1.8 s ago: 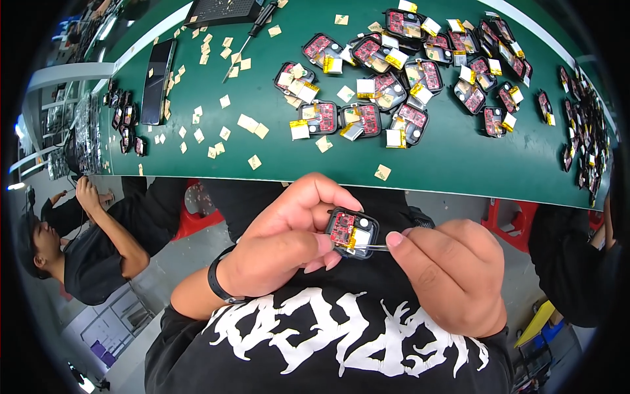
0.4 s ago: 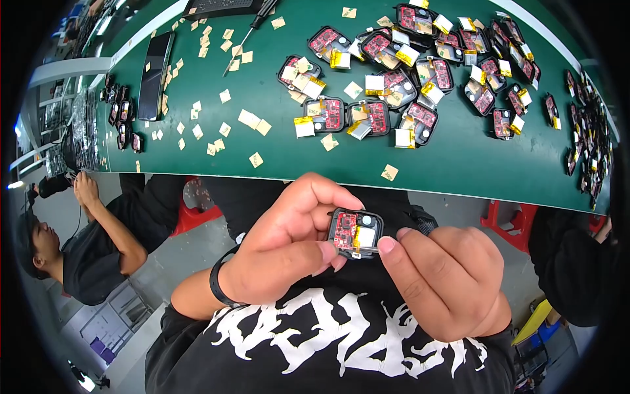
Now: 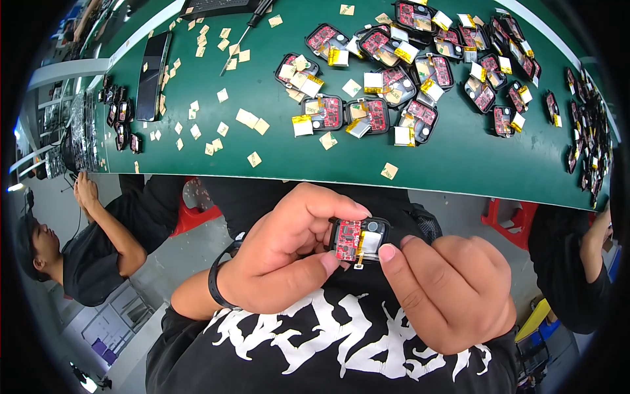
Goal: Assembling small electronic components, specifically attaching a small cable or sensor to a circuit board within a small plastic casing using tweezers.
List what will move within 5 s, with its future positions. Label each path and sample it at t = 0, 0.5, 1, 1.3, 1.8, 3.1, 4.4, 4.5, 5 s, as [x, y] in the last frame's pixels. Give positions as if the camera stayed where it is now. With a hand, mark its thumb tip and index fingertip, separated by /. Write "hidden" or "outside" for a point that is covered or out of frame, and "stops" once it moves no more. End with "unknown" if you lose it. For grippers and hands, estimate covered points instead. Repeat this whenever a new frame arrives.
metal tweezers: [374, 256] [368, 258] [370, 261] [368, 261] [372, 263] [371, 265] [370, 270] [370, 273] [422, 272]
left hand: [332, 265]/[355, 208] [334, 261]/[358, 206] [331, 262]/[357, 203] [331, 261]/[355, 206] [338, 262]/[359, 206] [340, 266]/[361, 208] [331, 267]/[363, 213] [336, 270]/[369, 215] [344, 260]/[360, 225]
right hand: [406, 265]/[400, 250] [407, 272]/[393, 251] [409, 270]/[396, 255] [408, 274]/[390, 257] [404, 278]/[393, 258] [403, 280]/[390, 262] [402, 285]/[392, 269] [400, 285]/[390, 270] [424, 263]/[434, 239]

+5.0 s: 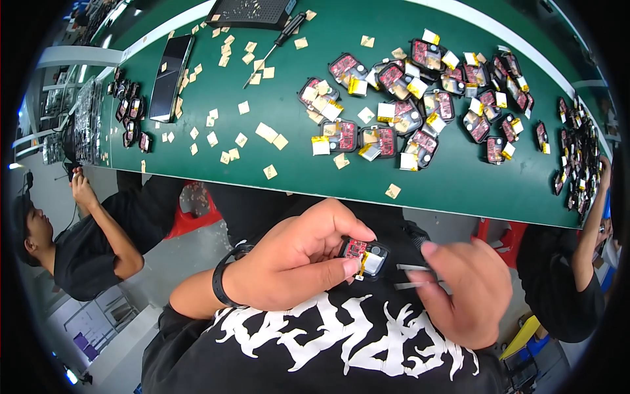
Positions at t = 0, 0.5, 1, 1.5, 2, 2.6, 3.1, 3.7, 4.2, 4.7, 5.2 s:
black casing with red circuit board: [364, 258] [454, 273] [486, 265] [500, 265] [493, 257] [475, 256] [479, 260] [474, 252] [485, 251] [462, 237] [568, 221]
metal tweezers: [418, 277] [468, 287] [486, 286] [483, 296] [467, 273] [456, 272] [419, 340] [400, 322] [406, 329] [423, 276] [544, 231]
left hand: [350, 266]/[366, 236] [392, 274]/[435, 240] [409, 272]/[452, 245] [429, 266]/[469, 252] [429, 265]/[465, 246] [405, 273]/[439, 251] [409, 272]/[442, 255] [402, 262]/[439, 250] [403, 266]/[443, 254] [404, 233]/[426, 195] [461, 239]/[488, 193]
right hand: [419, 271]/[429, 248] [432, 268]/[449, 247] [450, 269]/[471, 249] [456, 270]/[477, 258] [432, 278]/[468, 248] [425, 279]/[452, 249] [432, 300]/[438, 280] [426, 274]/[427, 261] [428, 274]/[432, 265] [447, 256]/[448, 239] [539, 218]/[550, 216]

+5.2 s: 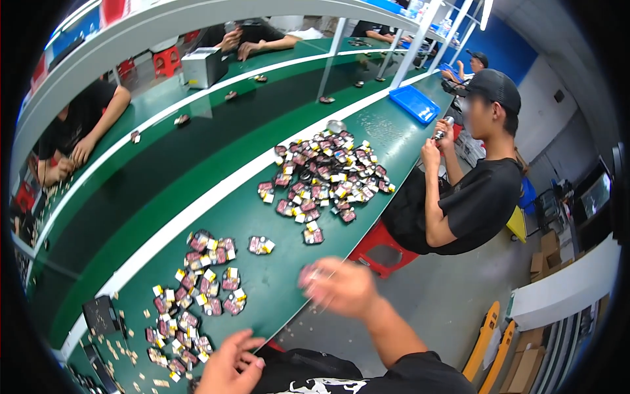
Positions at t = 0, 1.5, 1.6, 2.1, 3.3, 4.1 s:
black casing with red circuit board: [311, 277] [397, 161] stops
black casing with red circuit board: [155, 337] [155, 337] [155, 337] hidden [152, 379] [149, 374]
metal tweezers: [325, 288] [357, 263] [283, 305] hidden hidden [182, 381]
left hand: [259, 365]/[248, 332] [217, 389]/[210, 375] [205, 376]/[201, 364] [167, 353]/[150, 338] [159, 385]/[150, 378] [159, 376]/[154, 358]
right hand: [312, 288]/[313, 280] [343, 249]/[346, 245] [273, 295]/[275, 286] [214, 328]/[209, 316] [159, 380]/[157, 372] [175, 384]/[179, 379]

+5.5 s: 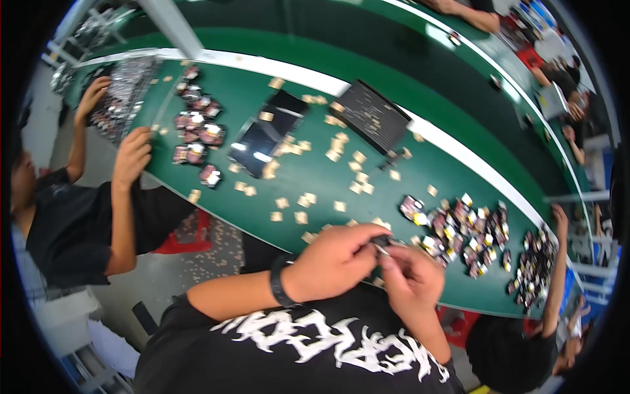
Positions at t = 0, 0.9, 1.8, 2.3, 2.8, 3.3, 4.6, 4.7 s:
black casing with red circuit board: [381, 243] [378, 247] [370, 251] [371, 257] [361, 261] [363, 275] stops
metal tweezers: hidden [402, 257] [408, 249] [400, 256] [402, 263] [410, 267] [388, 312] [388, 315]
left hand: [369, 246]/[385, 234] [366, 259]/[388, 234] [364, 261]/[386, 240] [363, 266]/[386, 241] [351, 266]/[370, 251] [337, 279]/[372, 252] [342, 284]/[376, 253] [342, 286]/[376, 255]
right hand: [383, 260]/[388, 252] [379, 257]/[381, 254] [380, 257]/[383, 247] [373, 261]/[380, 257] [381, 266]/[384, 259] [383, 277]/[386, 270] [367, 289]/[374, 280] [368, 289]/[374, 281]

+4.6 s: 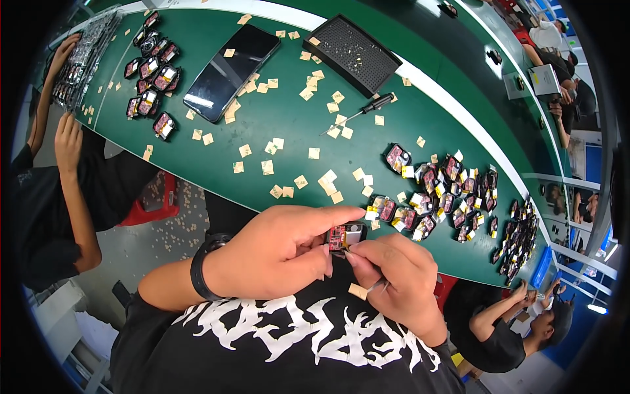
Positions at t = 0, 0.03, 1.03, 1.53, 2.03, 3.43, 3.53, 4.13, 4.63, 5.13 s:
black casing with red circuit board: [345, 236] [346, 237] [345, 242] [345, 245] [342, 246] [336, 258] [336, 256] [337, 253] [337, 256] [338, 259]
metal tweezers: [377, 285] [377, 288] [375, 272] [373, 274] [372, 277] [355, 279] [358, 281] [362, 274] [361, 277] [361, 279]
small tan adhesive backing square: [358, 292] [358, 296] [354, 260] hidden hidden hidden hidden hidden hidden hidden
left hand: [319, 251]/[360, 212] [320, 253]/[361, 214] [316, 260]/[356, 218] [316, 261]/[358, 217] [313, 259]/[351, 218] [323, 272]/[346, 244] [322, 270]/[346, 242] [326, 266]/[348, 236] [328, 268]/[347, 238] [324, 273]/[347, 240]
right hand: [350, 256]/[358, 245] [351, 256]/[359, 246] [380, 279]/[386, 265] [356, 300]/[385, 279] [386, 282]/[384, 265] [366, 297]/[374, 276] [369, 302]/[370, 277] [370, 291]/[372, 286] [372, 291]/[369, 290] [369, 291]/[367, 291]

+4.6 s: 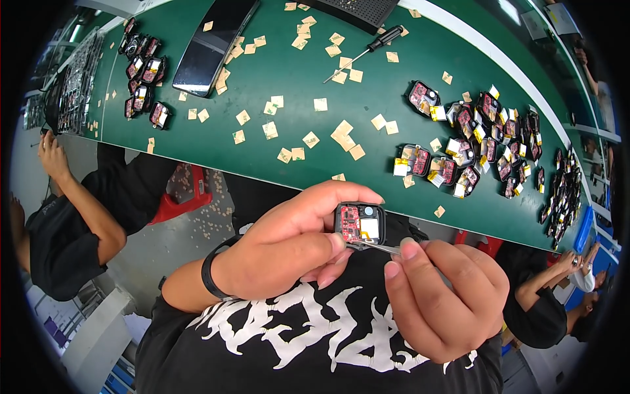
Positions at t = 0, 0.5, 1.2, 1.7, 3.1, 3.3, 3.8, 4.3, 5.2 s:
black casing with red circuit board: [359, 224] [360, 227] [360, 236] [359, 238] [360, 235] [360, 234] [361, 242] [361, 245] [362, 250]
metal tweezers: [390, 250] [390, 253] [386, 261] [382, 263] [387, 263] [385, 264] [383, 267] [383, 271] [389, 277]
left hand: [345, 241]/[372, 201] [341, 247]/[372, 203] [335, 261]/[372, 208] [337, 261]/[371, 210] [345, 257]/[374, 206] [344, 258]/[374, 205] [345, 263]/[375, 214] [343, 266]/[373, 219] [342, 272]/[374, 223]
right hand: [404, 267]/[399, 267] [402, 268]/[396, 269] [397, 279]/[393, 279] [394, 278]/[390, 279] [397, 279]/[394, 282] [393, 279]/[393, 283] [394, 285]/[393, 288] [394, 288]/[394, 293] [403, 293]/[407, 293]

